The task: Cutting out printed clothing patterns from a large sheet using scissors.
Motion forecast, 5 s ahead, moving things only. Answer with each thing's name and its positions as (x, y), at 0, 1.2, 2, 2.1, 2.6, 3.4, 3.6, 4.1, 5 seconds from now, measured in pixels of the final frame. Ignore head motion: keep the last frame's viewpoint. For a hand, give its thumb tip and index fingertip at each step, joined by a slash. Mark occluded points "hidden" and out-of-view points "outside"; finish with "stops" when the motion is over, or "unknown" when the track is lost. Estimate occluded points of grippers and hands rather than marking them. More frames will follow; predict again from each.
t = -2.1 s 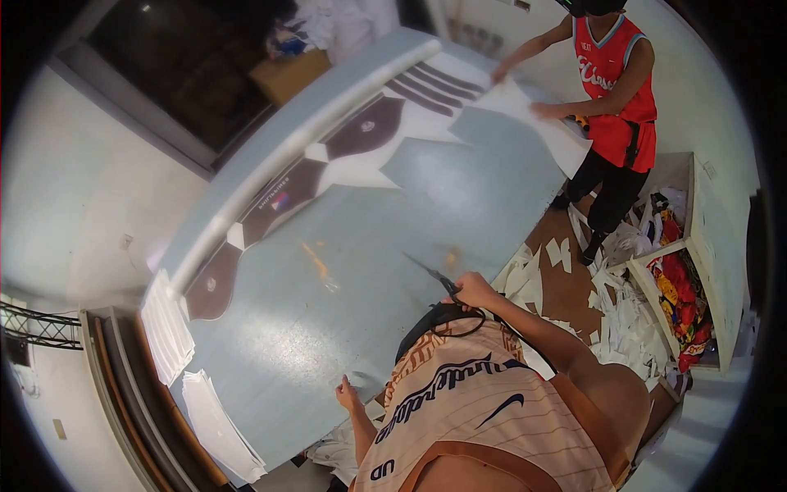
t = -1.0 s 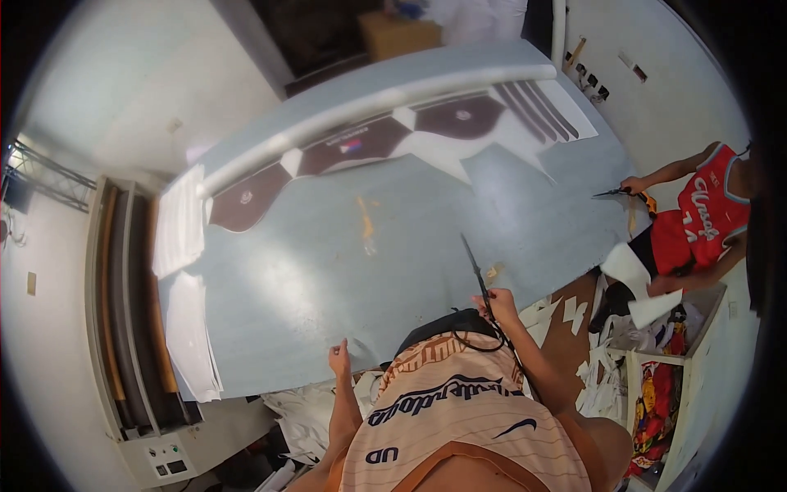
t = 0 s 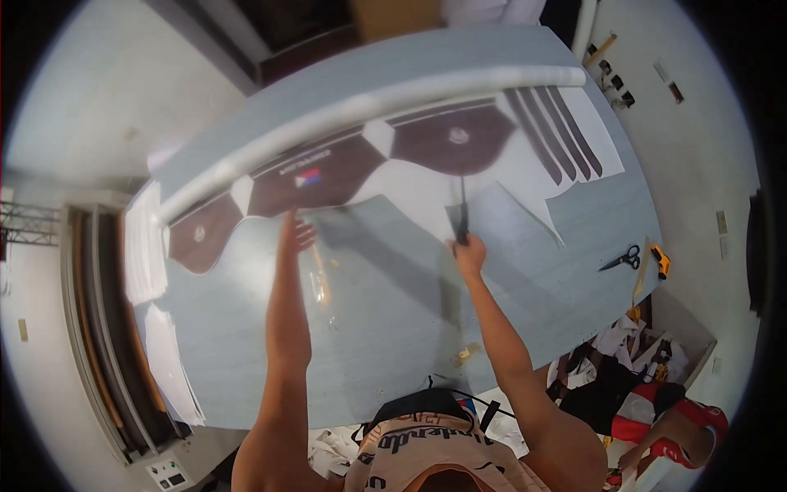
large black scissors: (464, 216) (489, 250) (507, 327) (506, 335) (506, 344) (514, 364) (516, 371) (518, 389) (482, 307)
large rolled printed pattern sheet: (350, 166) (370, 180) (384, 243) (384, 248) (385, 266) (392, 292) (390, 302) (369, 315) (372, 320)
left hand: (295, 209)/(302, 220) (315, 251)/(319, 256) (334, 320)/(339, 323) (336, 325)/(341, 328) (339, 336)/(344, 338) (349, 359)/(356, 360) (358, 369)/(359, 368) (365, 381)/(365, 384) (349, 389)/(354, 394)
right hand: (452, 240)/(460, 241) (470, 275)/(482, 281) (485, 350)/(493, 353) (484, 353)/(491, 357) (484, 364)/(491, 366) (493, 384)/(499, 388) (496, 389)/(502, 388) (502, 398)/(506, 398) (470, 335)/(482, 326)

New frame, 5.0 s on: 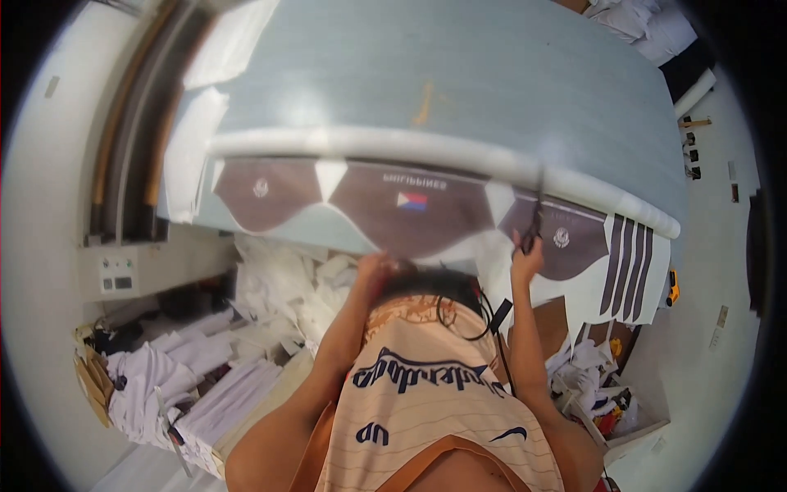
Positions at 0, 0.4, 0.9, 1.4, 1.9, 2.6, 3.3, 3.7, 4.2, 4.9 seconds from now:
large black scissors: (536, 218) (502, 122) (527, 93) (508, 221) (523, 173) (501, 45) (522, 220) (484, 336) (543, 375) (582, 360)
large rolled printed pattern sheet: (430, 200) (424, 195) (415, 150) (426, 158) (440, 162) (444, 135) (442, 154) (451, 163) (498, 170) (538, 198)
left hand: (385, 249)/(387, 256) (388, 257)/(389, 261) (389, 254)/(390, 260) (391, 254)/(391, 260) (388, 257)/(388, 263) (384, 267)/(382, 273) (392, 262)/(392, 268) (417, 259)/(416, 260) (483, 291)/(481, 297) (580, 323)/(577, 326)
right hand: (518, 236)/(529, 235) (497, 142)/(518, 127) (512, 112)/(522, 119) (495, 247)/(503, 248) (506, 189)/(519, 191) (499, 65)/(517, 56) (512, 236)/(519, 246) (473, 349)/(475, 360) (531, 385)/(526, 395) (576, 370)/(573, 377)

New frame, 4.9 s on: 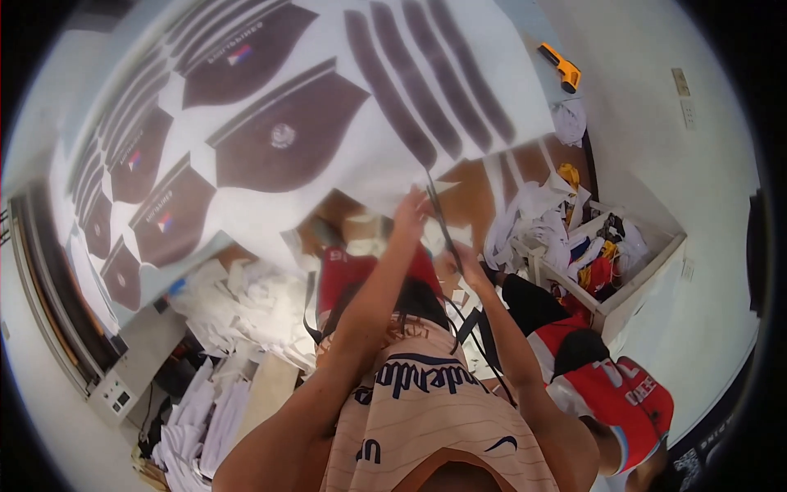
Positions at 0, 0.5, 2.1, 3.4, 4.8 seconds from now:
large black scissors: (445, 230) (441, 223) (404, 150) (365, 81) (539, 208)
large rolled printed pattern sheet: (234, 123) (236, 125) (220, 134) (229, 105) (293, 74)
left hand: (416, 186)/(424, 189) (414, 192)/(418, 194) (411, 200)/(416, 205) (412, 209)/(419, 212) (504, 158)/(504, 166)
right hand: (440, 248)/(448, 257) (441, 252)/(445, 253) (400, 159)/(410, 171) (358, 97)/(373, 112) (539, 225)/(537, 240)

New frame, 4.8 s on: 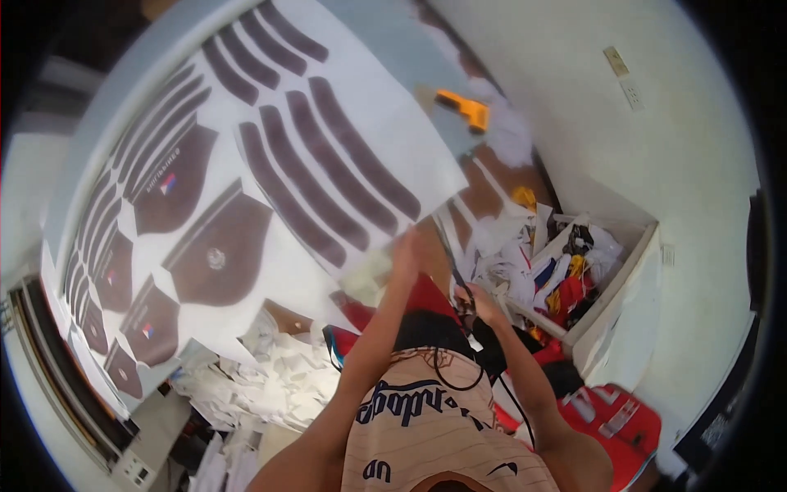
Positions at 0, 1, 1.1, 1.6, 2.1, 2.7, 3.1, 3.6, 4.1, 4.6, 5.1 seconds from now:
large black scissors: (454, 268) (447, 239) (442, 230) (405, 165) (397, 151) (392, 148) (365, 110) (382, 83) (377, 57) (358, 55) (346, 57)
left hand: (411, 228)/(418, 233) (417, 220)/(417, 226) (415, 220)/(416, 227) (413, 224)/(417, 229) (398, 228)/(419, 221) (396, 220)/(398, 218) (400, 221)/(399, 222) (401, 229)/(403, 226) (414, 226)/(419, 230) (421, 224)/(428, 228) (421, 232)/(433, 243)
right hand: (455, 286)/(458, 300) (447, 263)/(457, 268) (443, 252)/(451, 258) (405, 185)/(415, 194) (394, 169)/(406, 182) (391, 164)/(407, 177) (361, 121)/(378, 135) (393, 89)/(410, 96) (388, 60)/(402, 55) (376, 57)/(385, 49) (365, 55)/(372, 48)

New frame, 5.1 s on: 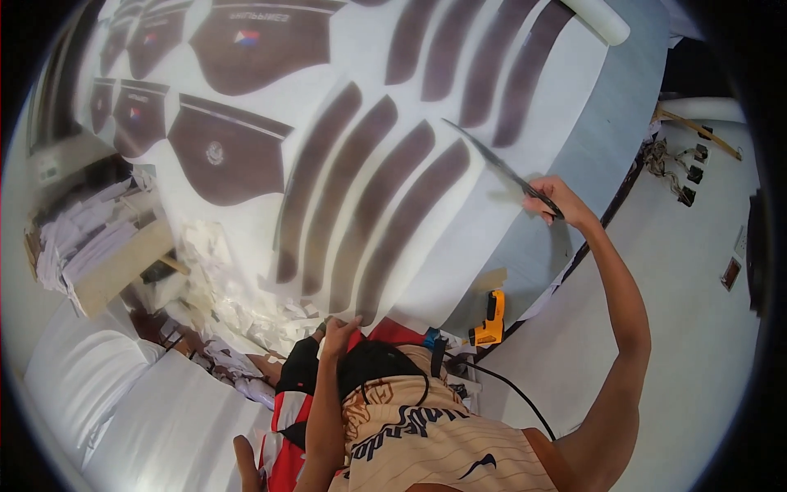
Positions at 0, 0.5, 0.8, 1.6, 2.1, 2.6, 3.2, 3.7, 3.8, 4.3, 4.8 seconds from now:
large black scissors: (514, 176) (476, 141) (455, 125) (474, 153) (551, 230) (534, 324) (325, 279) (296, 228) (296, 227) (288, 221) (276, 207)
large rolled printed pattern sheet: (258, 98) (257, 96) (256, 97) (245, 85) (245, 85) (245, 85) (245, 85) (237, 78) (240, 74) (241, 76) (224, 76)
paper piece with four brown stripes: hidden hidden (362, 207) (357, 230) (375, 243) (458, 206) (449, 202) stops
left hand: (358, 316)/(353, 331) (365, 318)/(366, 318) (366, 317)/(367, 315) (352, 327)/(356, 322) (366, 319)/(368, 305) (385, 249)/(385, 241) (282, 247)/(302, 251) (286, 236)/(276, 231) (286, 238)/(280, 234) (281, 240)/(277, 239) (263, 236)/(258, 237)
right hand: (522, 206)/(537, 208) (484, 169)/(506, 173) (464, 149)/(489, 154) (475, 186)/(499, 196) (539, 257)/(540, 277) (519, 337)/(513, 347) (327, 298)/(338, 311) (286, 250)/(301, 262) (285, 249)/(299, 263) (277, 233)/(288, 248) (266, 213)/(269, 228)

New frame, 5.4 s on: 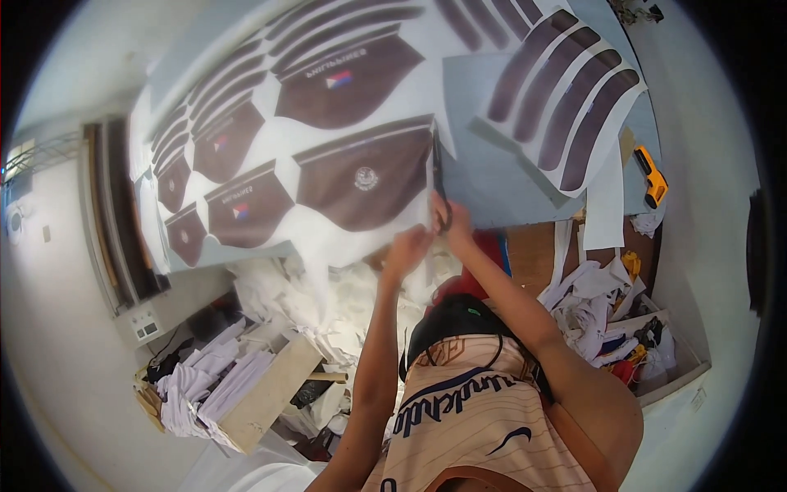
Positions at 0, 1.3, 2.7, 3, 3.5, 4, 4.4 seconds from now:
large black scissors: (439, 184) (430, 173) (506, 145) (505, 143) (495, 139) (477, 149) (470, 154)
large rolled printed pattern sheet: (314, 133) (313, 128) (381, 124) (386, 121) (384, 113) (385, 108) (386, 106)
left hand: (430, 233)/(422, 242) (422, 228)/(415, 240) (467, 184)/(473, 181) stops
right hand: (434, 194)/(436, 214) (427, 182)/(424, 202) (531, 150)/(541, 140) (531, 145)/(532, 134) (523, 138)/(523, 120) (504, 145)/(501, 128) (497, 153)/(495, 134)

